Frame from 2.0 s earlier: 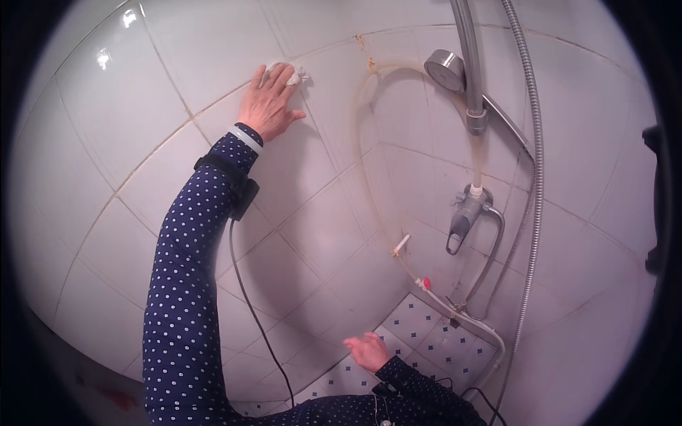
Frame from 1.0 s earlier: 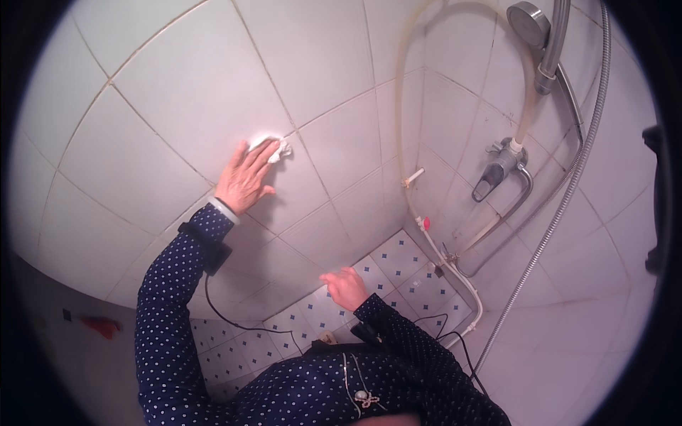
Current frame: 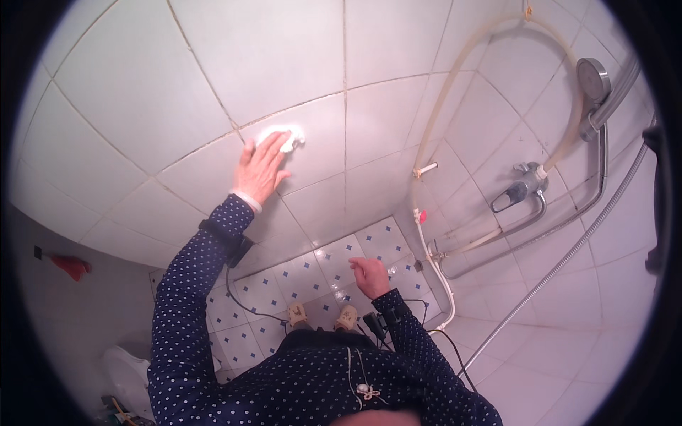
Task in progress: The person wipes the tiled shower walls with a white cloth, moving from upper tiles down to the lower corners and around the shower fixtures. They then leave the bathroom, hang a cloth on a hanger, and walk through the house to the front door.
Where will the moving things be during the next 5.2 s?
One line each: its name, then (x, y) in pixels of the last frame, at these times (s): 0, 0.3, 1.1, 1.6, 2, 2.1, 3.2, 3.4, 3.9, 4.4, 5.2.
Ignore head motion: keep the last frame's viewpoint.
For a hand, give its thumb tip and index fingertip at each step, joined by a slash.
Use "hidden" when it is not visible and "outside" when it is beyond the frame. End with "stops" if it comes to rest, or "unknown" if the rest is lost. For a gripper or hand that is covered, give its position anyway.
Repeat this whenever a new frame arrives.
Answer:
crumpled white cloth: (282, 137) (322, 158) (300, 217) (217, 139) (232, 206) (234, 183) (183, 202) (137, 225) (132, 232) (207, 213) (283, 172)
left hand: (287, 175)/(280, 148) (314, 187)/(314, 163) (282, 212)/(301, 203) (213, 256)/(226, 255) (210, 280)/(219, 281) (207, 281)/(216, 282) (194, 306)/(201, 307) (191, 315)/(197, 315) (196, 315)/(202, 314) (201, 326)/(205, 326) (227, 293)/(231, 295)
right hand: (356, 265)/(351, 261) (350, 266)/(345, 262) (311, 217)/(302, 205) (223, 132)/(220, 129) (233, 202)/(231, 202) (237, 188)/(236, 187) (185, 205)/(182, 203) (139, 223)/(135, 223) (138, 229)/(138, 230) (210, 212)/(207, 212) (257, 189)/(278, 172)

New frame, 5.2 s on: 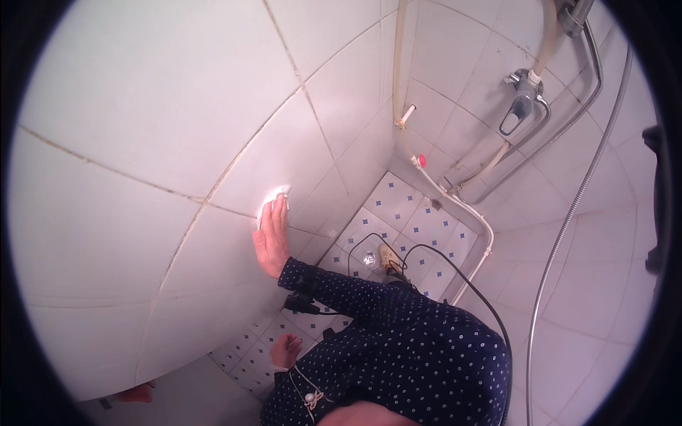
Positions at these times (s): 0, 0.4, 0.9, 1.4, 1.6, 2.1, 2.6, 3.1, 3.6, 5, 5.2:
crumpled white cloth: (274, 200) (355, 134) (363, 105) (356, 98) (351, 99) (373, 79) (377, 90) (372, 86) (349, 43) (408, 43) (403, 68)
left hand: (286, 336)/(290, 335) (280, 333)/(285, 333) (282, 310)/(287, 311) (302, 273)/(307, 276) (307, 276)/(312, 278) (297, 279)/(302, 281) (290, 267)/(294, 268) (309, 254)/(313, 258) (328, 237)/(331, 240) (321, 247)/(323, 251) (324, 242)/(326, 245)
right hand: (258, 232)/(268, 204) (345, 134)/(358, 129) (354, 109)/(367, 103) (342, 113)/(357, 94) (339, 113)/(354, 92) (364, 88)/(375, 75) (368, 92)/(376, 80) (363, 91)/(372, 81) (335, 79)/(344, 50) (409, 55)/(408, 40) (405, 72)/(406, 62)

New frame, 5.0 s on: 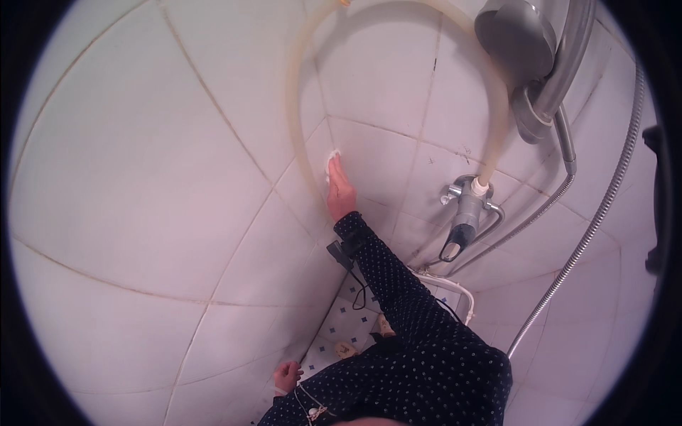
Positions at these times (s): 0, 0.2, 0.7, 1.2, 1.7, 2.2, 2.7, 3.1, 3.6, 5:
crumpled white cloth: (331, 162) (336, 183) (327, 163) (324, 154) (276, 191) (134, 36) (181, 15) (313, 183) (423, 58) (375, 125)
left hand: (294, 362)/(297, 363) (295, 358)/(298, 359) (301, 354)/(304, 355) (297, 355)/(300, 357) (299, 357)/(302, 359) (303, 351)/(305, 352) (301, 338)/(301, 337) (318, 260)/(319, 249) (362, 246)/(367, 241) (359, 249)/(364, 248)
right hand: (336, 176)/(332, 158) (337, 188)/(337, 174) (326, 179)/(327, 155) (327, 164)/(326, 143) (283, 207)/(277, 185) (143, 105)/(117, 64) (182, 74)/(163, 39) (324, 189)/(311, 164) (421, 94)/(415, 61) (386, 156)/(375, 131)

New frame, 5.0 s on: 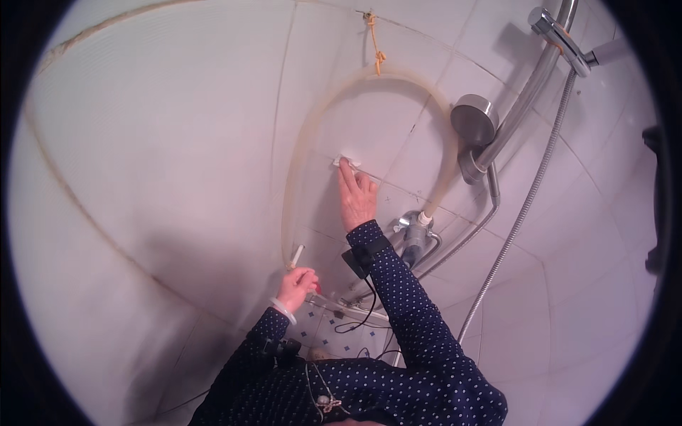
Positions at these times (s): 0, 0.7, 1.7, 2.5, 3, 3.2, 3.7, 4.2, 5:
crumpled white cloth: (344, 163) (355, 248) (342, 120) (337, 128) (345, 140) (348, 142) (361, 161) (390, 176) (384, 208)
left hand: (312, 272)/(315, 272) (354, 258)/(357, 248) (337, 129)/(338, 121) (335, 136)/(341, 129) (341, 139)/(346, 136) (345, 144)/(350, 141) (353, 160)/(362, 154) (380, 174)/(389, 169) (374, 212)/(384, 208)
right hand: (349, 190)/(344, 167) (362, 255)/(355, 248) (393, 317)/(387, 314) (392, 307)/(385, 306) (378, 301)/(372, 299) (382, 301)/(375, 299) (382, 303)/(376, 300) (374, 299)/(368, 297) (368, 301)/(362, 298)

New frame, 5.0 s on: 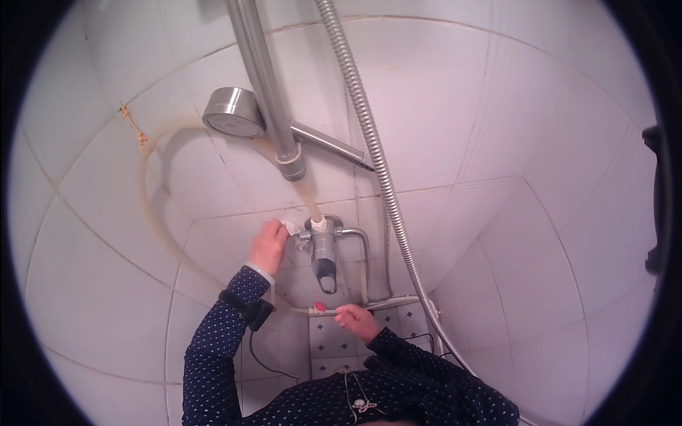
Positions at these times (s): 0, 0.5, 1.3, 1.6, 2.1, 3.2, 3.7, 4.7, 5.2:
crumpled white cloth: (289, 228) (331, 167) (316, 163) (325, 129) (327, 134) (326, 182) (326, 191) (276, 213) (279, 198)
left hand: (282, 237)/(287, 229) (341, 190)/(336, 164) (329, 183)/(333, 163) (334, 164)/(327, 138) (330, 166)/(325, 136) (323, 186)/(326, 176) (317, 199)/(315, 191) (276, 216)/(273, 212) (282, 207)/(281, 202)
right hand: (343, 313)/(337, 312) (361, 294)/(352, 289) (366, 307)/(360, 304) (364, 307)/(358, 303) (367, 305)/(360, 301) (367, 312)/(361, 308) (371, 313)/(363, 310) stops

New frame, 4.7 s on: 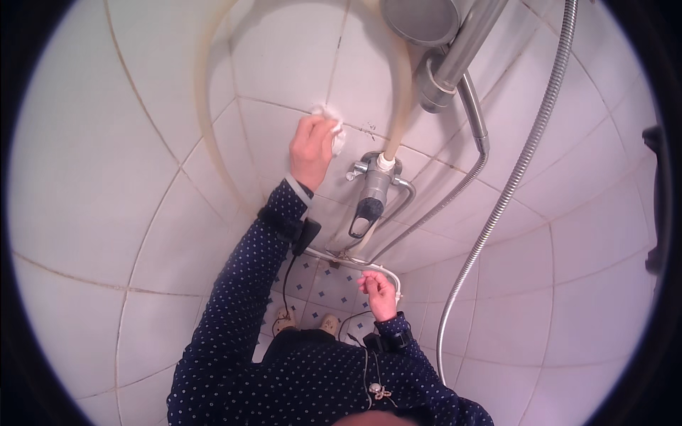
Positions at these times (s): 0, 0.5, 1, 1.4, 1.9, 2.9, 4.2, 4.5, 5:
crumpled white cloth: (331, 128) (349, 114) (355, 126) (356, 127) (311, 127) (292, 137) (236, 145) (243, 157) (217, 217)
left hand: (329, 131)/(331, 126) (346, 124)/(350, 118) (348, 137)/(355, 133) (351, 137)/(357, 132) (307, 121)/(307, 118) (291, 129)/(285, 127) (238, 313)/(240, 310) (222, 335)/(227, 334) (227, 339)/(232, 340)

